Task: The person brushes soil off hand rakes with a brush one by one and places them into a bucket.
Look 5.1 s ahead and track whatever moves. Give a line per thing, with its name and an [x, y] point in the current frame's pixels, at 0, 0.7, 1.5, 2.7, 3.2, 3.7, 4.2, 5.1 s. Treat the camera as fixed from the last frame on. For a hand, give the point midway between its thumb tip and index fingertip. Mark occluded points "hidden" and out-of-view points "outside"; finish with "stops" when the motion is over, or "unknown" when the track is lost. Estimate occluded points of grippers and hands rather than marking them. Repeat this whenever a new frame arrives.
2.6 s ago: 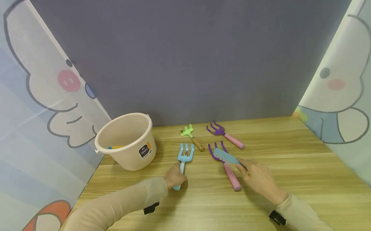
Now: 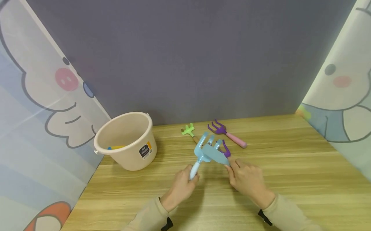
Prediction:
light blue hand rake: [200, 160] [200, 161] [199, 162] [198, 162] [199, 160] [198, 159] [198, 160] [190, 157]
left hand: [198, 179] [198, 180] [198, 181] [196, 179] [196, 177] [196, 176] [196, 177] [190, 172]
right hand: [230, 165] [227, 169] [232, 164] [223, 166] [224, 162] [224, 161] [226, 158] [230, 161]

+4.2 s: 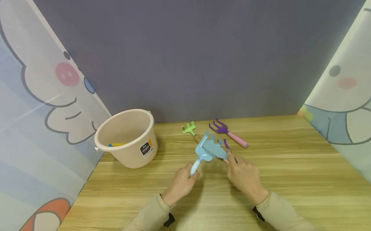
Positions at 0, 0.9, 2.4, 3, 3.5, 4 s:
light blue hand rake: [199, 159] [192, 156] [179, 143] [192, 146] stops
blue-gray scrub brush: [220, 153] [223, 154] [226, 154] [214, 138] stops
left hand: [197, 177] [192, 171] [174, 158] [185, 161] stops
right hand: [229, 158] [232, 161] [235, 161] [222, 147] [219, 142] [221, 145]

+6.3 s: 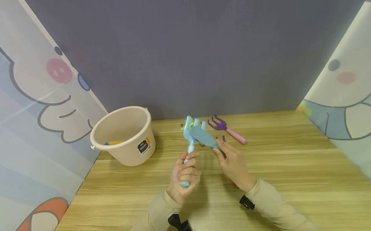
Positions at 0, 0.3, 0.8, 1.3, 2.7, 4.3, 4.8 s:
light blue hand rake: [191, 146] [191, 147] [191, 148] [185, 152] [126, 149] hidden [125, 137]
blue-gray scrub brush: [208, 140] [209, 138] [211, 137] [215, 137] [223, 143] stops
left hand: [185, 159] [185, 160] [186, 162] [184, 164] [130, 160] unknown
right hand: [215, 147] [217, 146] [218, 146] [222, 146] [231, 151] stops

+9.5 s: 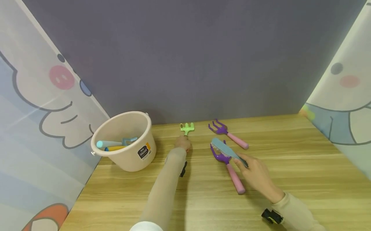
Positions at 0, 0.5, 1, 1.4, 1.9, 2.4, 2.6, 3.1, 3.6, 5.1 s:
blue-gray scrub brush: [228, 151] [226, 151] [228, 152] [231, 151] [231, 149] [228, 148] [224, 147] [219, 151] [220, 148] [222, 153]
small green rake with wooden handle: [186, 135] [186, 136] [189, 135] [192, 138] [194, 149] [199, 160] [202, 163] [203, 166] [202, 168] [199, 167]
left hand: [189, 144] [187, 141] [190, 141] [191, 147] [192, 159] [196, 170] [199, 173] [199, 176] [197, 180] [195, 176]
right hand: [237, 159] [235, 159] [237, 159] [240, 158] [240, 156] [238, 155] [232, 154] [232, 155] [230, 154] [237, 152]

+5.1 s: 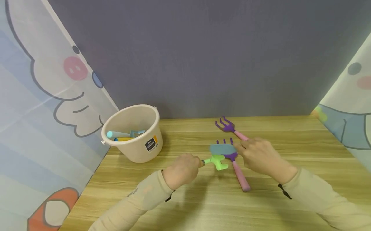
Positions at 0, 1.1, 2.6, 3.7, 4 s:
blue-gray scrub brush: [228, 150] [237, 147] [239, 140] [235, 140] [228, 138]
small green rake with wooden handle: [205, 162] [205, 163] [196, 157] stops
left hand: [200, 171] [199, 172] [190, 169] [196, 169] [197, 170]
right hand: [243, 149] [249, 152] [248, 148] [243, 153] [236, 150]

